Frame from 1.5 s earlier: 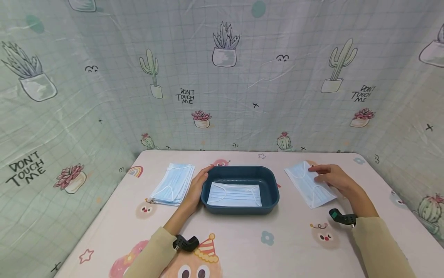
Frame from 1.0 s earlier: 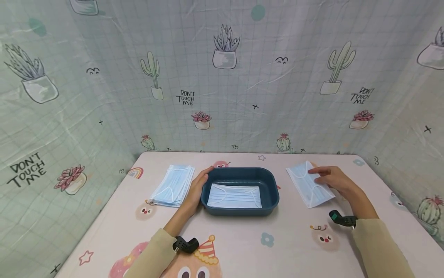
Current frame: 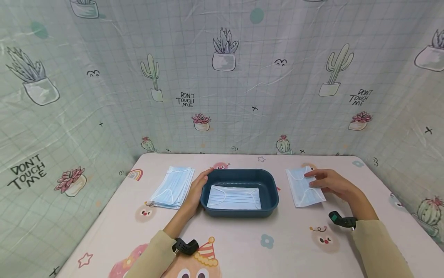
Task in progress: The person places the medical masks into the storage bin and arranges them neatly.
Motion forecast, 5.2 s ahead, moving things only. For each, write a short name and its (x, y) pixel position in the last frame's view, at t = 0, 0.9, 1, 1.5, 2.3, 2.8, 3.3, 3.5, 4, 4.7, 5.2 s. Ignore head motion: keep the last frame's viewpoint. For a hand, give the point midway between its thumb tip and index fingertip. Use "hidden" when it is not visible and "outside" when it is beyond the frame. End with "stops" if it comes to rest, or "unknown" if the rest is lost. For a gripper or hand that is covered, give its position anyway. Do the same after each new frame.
light blue medical mask: (305, 187) (307, 187) (307, 186) (307, 185) (309, 184) (311, 181) (311, 178) (310, 177) (309, 174) (309, 171) (308, 170)
right hand: (306, 181) (308, 182) (308, 181) (308, 180) (308, 178) (308, 174) (309, 170) (308, 170) (307, 167) (306, 164) (305, 163)

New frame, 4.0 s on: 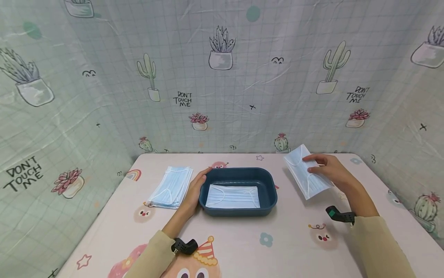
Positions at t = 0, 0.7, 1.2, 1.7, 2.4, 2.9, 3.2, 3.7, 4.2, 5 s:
right hand: (305, 165) (304, 162) (303, 161) (302, 160) (300, 159) stops

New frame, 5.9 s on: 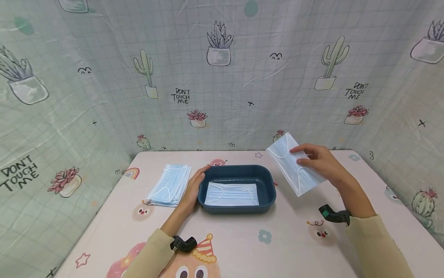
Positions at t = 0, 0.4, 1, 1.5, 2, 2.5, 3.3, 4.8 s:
light blue medical mask: (296, 164) (290, 166) (278, 165) (268, 166) (258, 165) (248, 164) (235, 172) (230, 189)
right hand: (293, 156) (287, 158) (275, 158) (264, 159) (254, 158) (244, 158) (229, 167) (224, 186)

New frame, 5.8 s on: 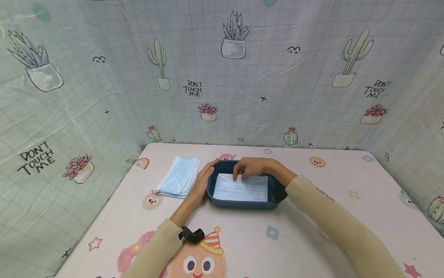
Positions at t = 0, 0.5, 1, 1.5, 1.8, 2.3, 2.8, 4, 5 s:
right hand: (237, 181) (236, 180) (236, 180) (236, 178) (236, 179) (238, 180) (237, 180) (235, 177) (250, 168)

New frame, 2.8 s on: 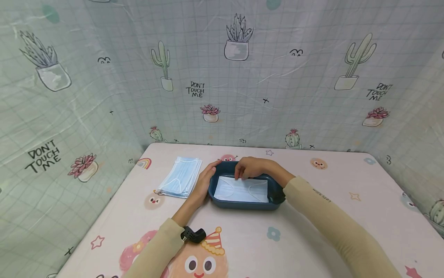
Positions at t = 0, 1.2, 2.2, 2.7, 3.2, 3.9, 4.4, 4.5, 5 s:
right hand: (239, 180) (237, 177) (253, 168) (278, 171) (278, 174) stops

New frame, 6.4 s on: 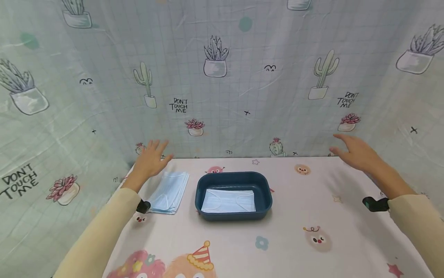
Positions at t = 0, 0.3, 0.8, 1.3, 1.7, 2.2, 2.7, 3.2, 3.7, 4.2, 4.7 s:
light blue medical mask: (168, 192) (168, 192) (168, 192) (168, 192) (168, 192) (168, 192) (168, 190) (163, 183) (166, 169) (182, 165) (204, 167)
left hand: (168, 148) (166, 142) (165, 142) (164, 147) (167, 157) (166, 173) (165, 175) (162, 165) (166, 152) (181, 146) (204, 146)
right hand: (331, 142) (322, 135) (315, 136) (308, 142) (293, 146) (282, 151) (267, 160) (258, 169) (257, 172) stops

